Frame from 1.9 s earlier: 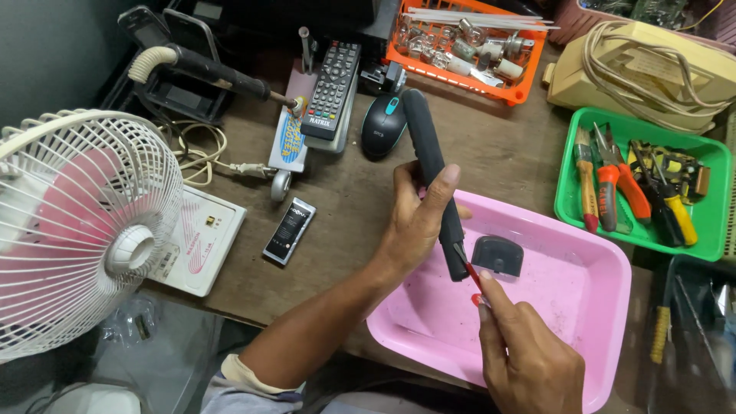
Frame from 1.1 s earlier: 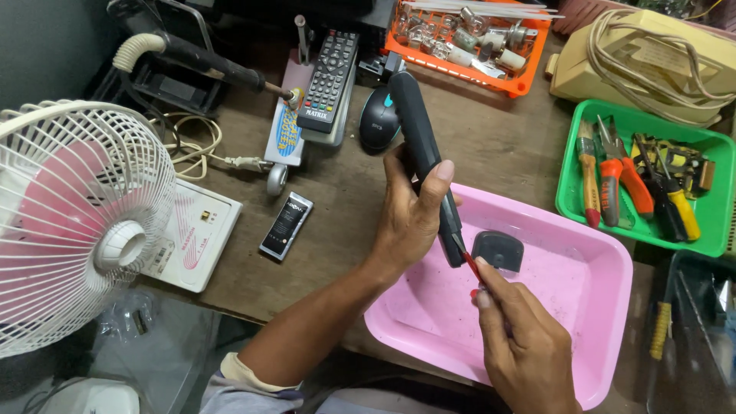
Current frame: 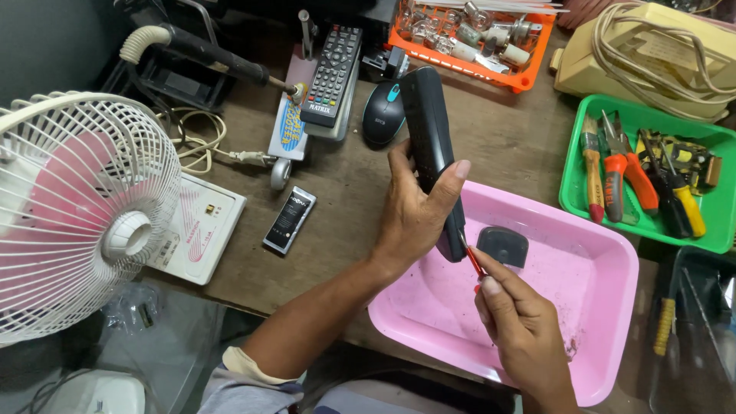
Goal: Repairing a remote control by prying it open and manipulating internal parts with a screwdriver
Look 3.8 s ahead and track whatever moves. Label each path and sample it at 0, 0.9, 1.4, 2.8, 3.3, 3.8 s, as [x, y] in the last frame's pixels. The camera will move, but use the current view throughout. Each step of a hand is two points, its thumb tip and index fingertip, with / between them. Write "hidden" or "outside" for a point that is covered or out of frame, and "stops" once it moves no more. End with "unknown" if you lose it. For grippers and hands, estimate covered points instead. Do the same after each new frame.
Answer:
black remote control: [435, 164] [441, 167] [444, 168] [449, 169] [449, 168] [443, 190]
small red screwdriver: [478, 268] [482, 273] [488, 274] [482, 280] [482, 280] [488, 297]
left hand: [461, 167]/[427, 139] [463, 169]/[430, 145] [468, 174]/[434, 145] [476, 184]/[433, 148] [476, 183]/[435, 145] [463, 207]/[435, 172]
right hand: [489, 283]/[473, 253] [489, 290]/[476, 254] [496, 293]/[481, 257] [488, 294]/[477, 262] [492, 292]/[474, 258] [495, 313]/[480, 275]

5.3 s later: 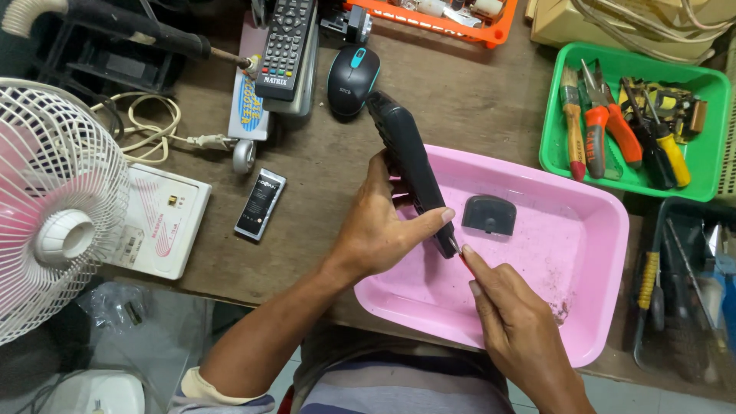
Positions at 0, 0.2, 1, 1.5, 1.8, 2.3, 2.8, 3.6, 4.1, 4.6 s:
right hand: [474, 290]/[465, 246] [477, 291]/[466, 247] [484, 291]/[470, 250] [482, 289]/[468, 253] [484, 286]/[471, 250] [489, 279]/[469, 246] [478, 283]/[466, 244] [487, 282]/[478, 245] [498, 277]/[470, 245] [476, 281]/[465, 241]

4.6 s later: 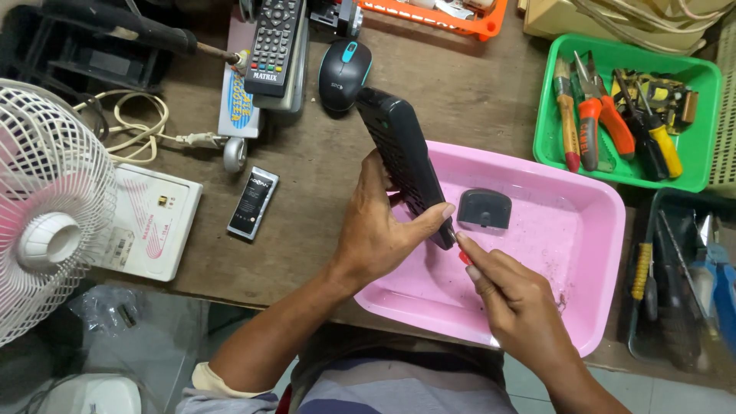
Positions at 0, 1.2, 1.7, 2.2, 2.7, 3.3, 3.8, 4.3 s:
black remote control: [407, 168] [410, 170] [410, 170] [405, 167] [409, 168] [442, 176] [484, 200] [487, 195]
small red screwdriver: [469, 256] [472, 257] [466, 252] [469, 249] [470, 250] [568, 220] [532, 182] [539, 182]
left hand: [448, 208]/[401, 153] [449, 212]/[406, 162] [452, 211]/[403, 157] [449, 209]/[401, 161] [451, 211]/[403, 157] [470, 233]/[431, 152] [479, 255]/[479, 155] [490, 258]/[487, 158]
right hand: [471, 275]/[460, 235] [479, 278]/[465, 238] [482, 278]/[464, 238] [472, 272]/[457, 229] [475, 273]/[459, 229] [540, 242]/[542, 221] [489, 263]/[501, 145] [501, 250]/[531, 149]

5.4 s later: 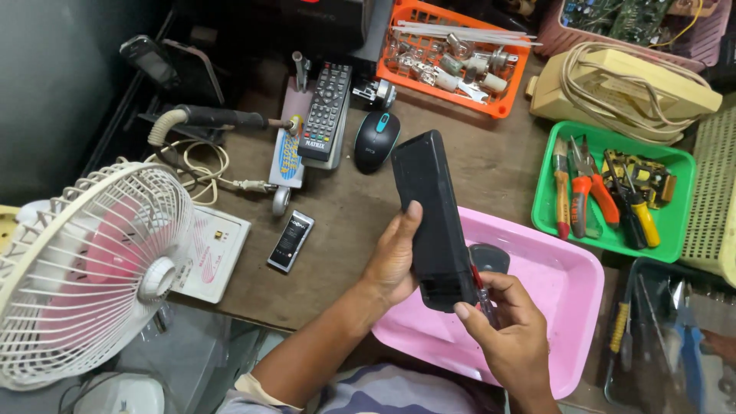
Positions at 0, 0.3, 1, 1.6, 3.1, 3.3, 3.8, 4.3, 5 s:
black remote control: [434, 221] [431, 221] [424, 203] [425, 200] [430, 197] [426, 198] [413, 213] stops
small red screwdriver: [482, 293] [477, 302] [479, 290] [475, 293] [472, 290] [471, 289] [466, 294] stops
left hand: [416, 205]/[439, 203] [452, 223]/[434, 207] [449, 211]/[423, 183] [457, 212]/[419, 176] [462, 222]/[419, 176] [459, 222]/[411, 180] [446, 228]/[402, 205] stops
right hand: [461, 307]/[474, 279] [446, 310]/[467, 281] [479, 307]/[474, 270] [473, 303]/[466, 266] [470, 301]/[462, 265] [471, 299]/[462, 266] [467, 308]/[456, 270] stops

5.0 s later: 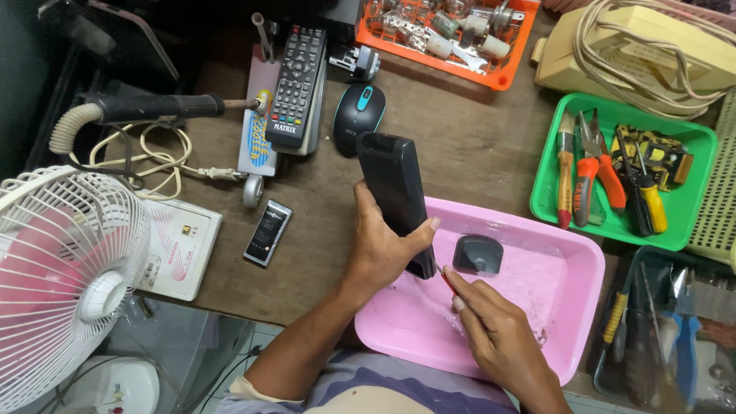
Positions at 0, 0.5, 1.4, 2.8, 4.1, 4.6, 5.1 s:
right hand: [457, 305]/[445, 268] [451, 306]/[444, 267] [451, 299]/[440, 264] [450, 300]/[442, 262] [454, 298]/[440, 260] [456, 285]/[433, 260] [456, 297]/[440, 262]

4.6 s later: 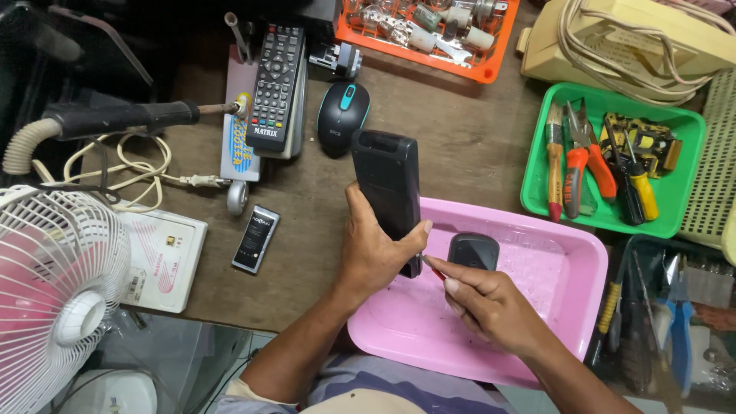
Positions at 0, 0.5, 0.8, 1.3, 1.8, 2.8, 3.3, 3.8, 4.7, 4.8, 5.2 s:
black remote control: [390, 200] [392, 200] [393, 200] [396, 200] [366, 187] [387, 223] [395, 225] [370, 228] [371, 230] stops
small red screwdriver: [444, 278] [440, 275] [446, 277] [446, 278] [589, 283] [539, 255] [478, 290] [427, 305] [426, 297] [425, 297] [434, 300]
pink plastic tray: [478, 292] [478, 292] [478, 292] [478, 292] [448, 281] [409, 247] [421, 248] stops
left hand: [427, 225]/[379, 193] [429, 226]/[379, 192] [430, 225]/[381, 190] [432, 226]/[383, 191] [404, 210]/[354, 181] [420, 256]/[384, 198] [416, 239]/[385, 171] [388, 196]/[357, 192] [382, 191]/[330, 135] [375, 190]/[350, 153] [369, 192]/[350, 163]
right hand: [448, 283]/[425, 258] [449, 294]/[431, 260] [450, 283]/[428, 257] [451, 284]/[427, 258] [561, 281]/[583, 263] [519, 252]/[540, 229] [478, 304]/[473, 279] [427, 323]/[418, 284] [433, 318]/[422, 281] [433, 319]/[422, 283] [440, 320]/[431, 285]

